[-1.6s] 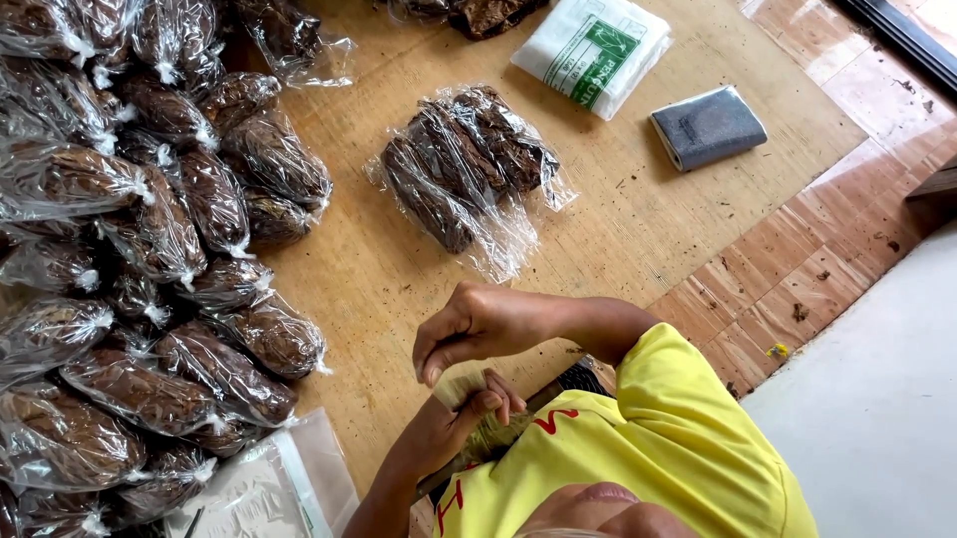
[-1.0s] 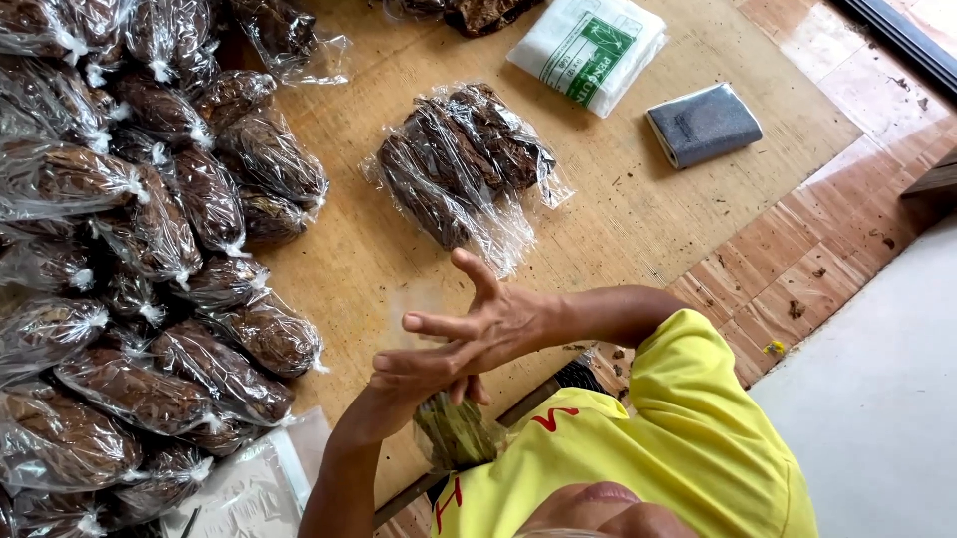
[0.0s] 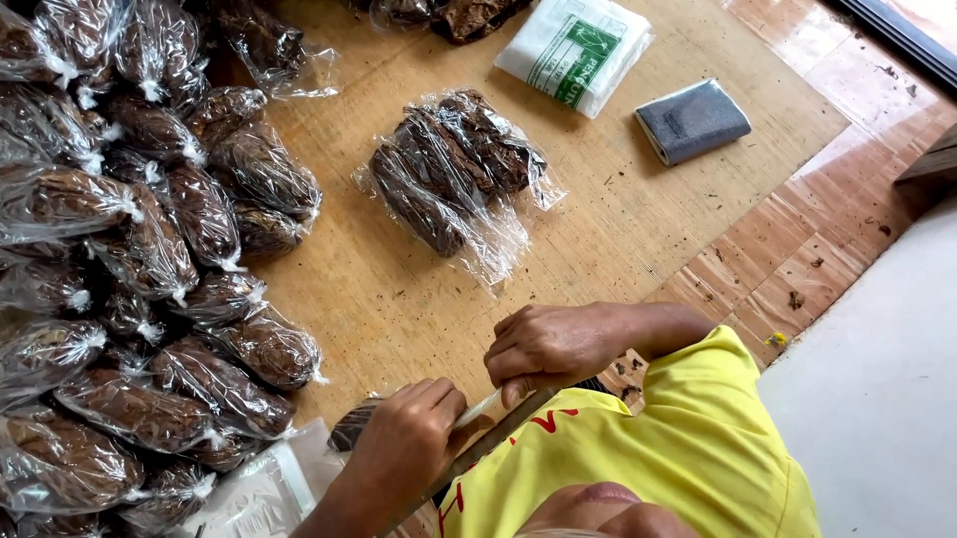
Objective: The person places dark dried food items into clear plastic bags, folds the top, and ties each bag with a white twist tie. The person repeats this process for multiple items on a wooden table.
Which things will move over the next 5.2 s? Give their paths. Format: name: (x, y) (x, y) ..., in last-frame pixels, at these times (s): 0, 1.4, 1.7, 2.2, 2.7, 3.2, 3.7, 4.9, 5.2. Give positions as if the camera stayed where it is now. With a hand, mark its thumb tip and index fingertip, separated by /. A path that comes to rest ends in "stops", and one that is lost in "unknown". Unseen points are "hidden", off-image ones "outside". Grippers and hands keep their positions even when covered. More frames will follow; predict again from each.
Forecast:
clear plastic bag of dark dried leaves: (359, 424) (408, 354) (420, 310) (450, 246) (377, 302) (396, 359) (434, 362) (432, 390) (430, 402)
left hand: (490, 418)/(457, 423) (402, 378)/(399, 354) (403, 380)/(397, 351) (377, 338)/(368, 336) (357, 302)/(348, 318) (372, 318)/(372, 315) (388, 327)/(392, 328) (394, 342)/(393, 339) (398, 338)/(396, 333)
right hand: (507, 407)/(513, 387) (462, 328)/(449, 330) (449, 323)/(439, 322) (413, 327)/(418, 336) (397, 327)/(401, 332) (388, 310)/(383, 313) (390, 308)/(387, 305) (410, 338)/(411, 326) (411, 335)/(421, 324)

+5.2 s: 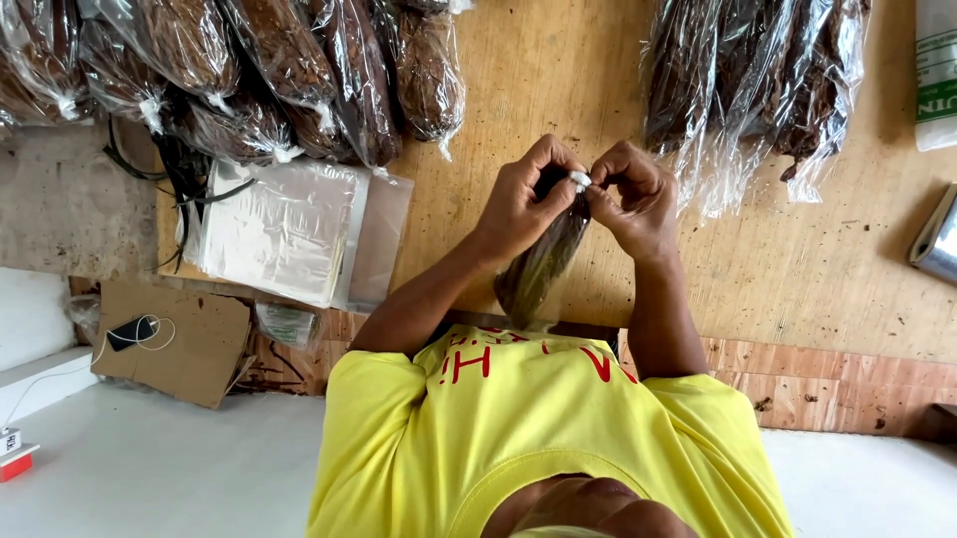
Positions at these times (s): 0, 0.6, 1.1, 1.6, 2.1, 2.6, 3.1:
clear plastic bag of dark dried leaves: (544, 263) (540, 258) (537, 256) (535, 258) (537, 239) (529, 218) (536, 211)
left hand: (580, 185)/(584, 178) (591, 180)/(591, 165) (587, 178)/(590, 166) (584, 181)/(596, 151) (573, 158)/(570, 118) (531, 128)/(525, 101) (496, 111)/(497, 104)
right hand: (580, 189)/(594, 186) (592, 177)/(592, 172) (591, 174)/(592, 177) (598, 162)/(596, 171) (588, 178)/(598, 139) (516, 228)/(547, 138) (521, 221)/(548, 138)

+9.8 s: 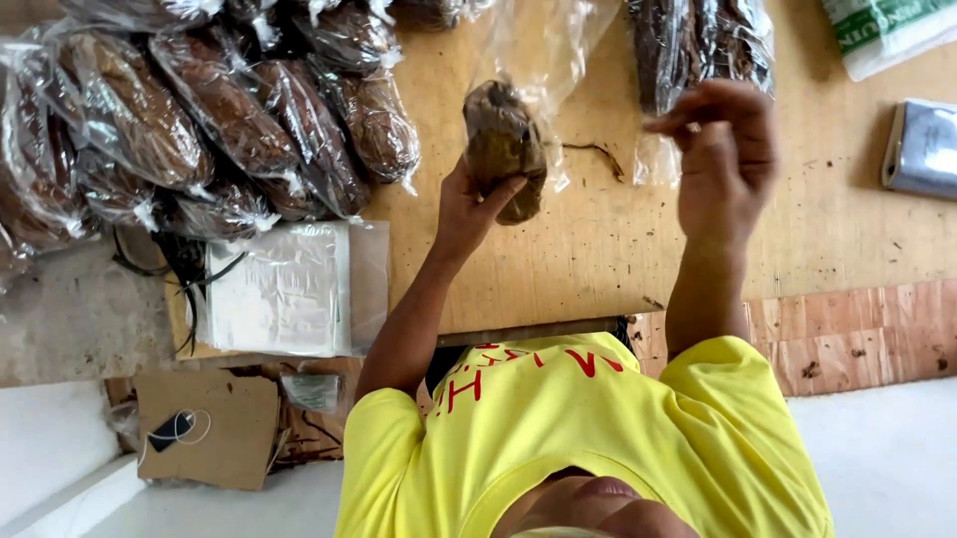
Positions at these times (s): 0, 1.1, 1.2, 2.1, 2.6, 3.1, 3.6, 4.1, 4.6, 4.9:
clear plastic bag of dark dried leaves: (505, 146) (498, 146) (506, 146) (545, 165) (556, 156) (551, 172) (533, 285) (516, 205) (490, 134) (498, 102)
left hand: (521, 183)/(501, 144) (509, 171)/(489, 136) (515, 180)/(493, 145) (541, 202)/(526, 149) (547, 203)/(533, 150) (545, 208)/(534, 160) (595, 265)/(595, 244) (507, 143)/(541, 147) (309, 142)/(338, 126) (298, 142)/(322, 122)
right hand: (715, 126)/(722, 101) (791, 268)/(788, 274) outside (698, 133)/outside (604, 49)/(609, 48) (595, 47)/(590, 60) (550, 197)/(536, 205) (539, 263)/(535, 105) (588, 204)/outside (606, 148)/(672, 5)

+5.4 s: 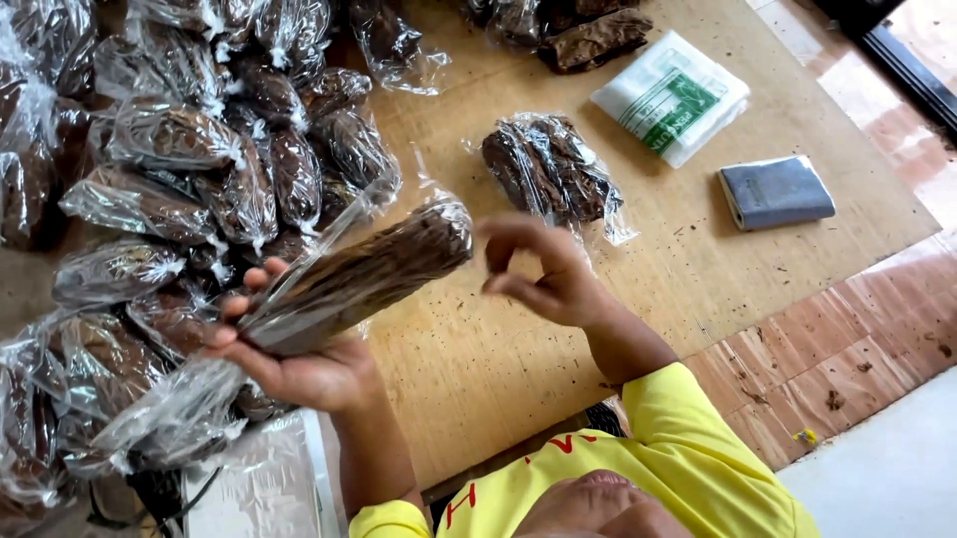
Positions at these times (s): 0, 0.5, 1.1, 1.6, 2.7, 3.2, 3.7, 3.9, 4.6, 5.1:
clear plastic bag of dark dried leaves: (359, 279) (411, 272) (426, 283) (455, 329) (492, 342) (458, 341) (453, 358) (457, 358) (442, 366) (460, 296)
left hand: (214, 349)/(233, 329) (290, 338)/(315, 325) (287, 347)/(321, 335) (483, 341)/(484, 306) (540, 319)/(531, 331) (491, 281)/(492, 316) (502, 298)/(503, 319) (511, 305)/(506, 325) (469, 286)/(466, 324) (465, 314)/(459, 333)
right hand: (475, 282)/(450, 251) (497, 214)/(491, 184) (502, 184)/(496, 199) (503, 362)/(448, 286) (483, 295)/(480, 294) (536, 202)/(494, 170) (456, 288)/(452, 284) (448, 267)/(457, 262) (439, 253)/(436, 222) (497, 249)/(478, 252)

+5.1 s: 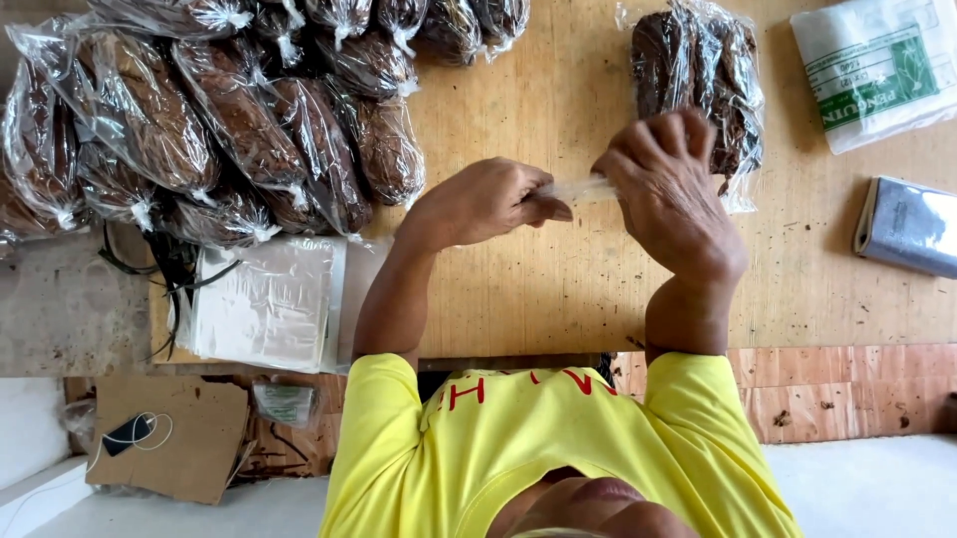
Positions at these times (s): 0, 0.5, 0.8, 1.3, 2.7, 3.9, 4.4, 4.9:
clear plastic bag of dark dried leaves: (565, 191) (591, 209) (599, 204) (559, 210) (535, 157) (545, 207) (541, 209) (527, 220)
left hand: (572, 215)/(547, 231) (606, 241)/(565, 232) (608, 226)/(565, 221) (573, 203)/(570, 185) (555, 119)/(537, 120) (562, 164)/(561, 160) (558, 147)/(565, 133) (570, 148)/(567, 130)
right hand: (627, 154)/(607, 149) (634, 208)/(613, 196) (662, 185)/(630, 199) (633, 186)/(624, 208) (581, 123)/(574, 130) (568, 155)/(577, 141) (563, 151)/(573, 152) (577, 145)/(579, 141)

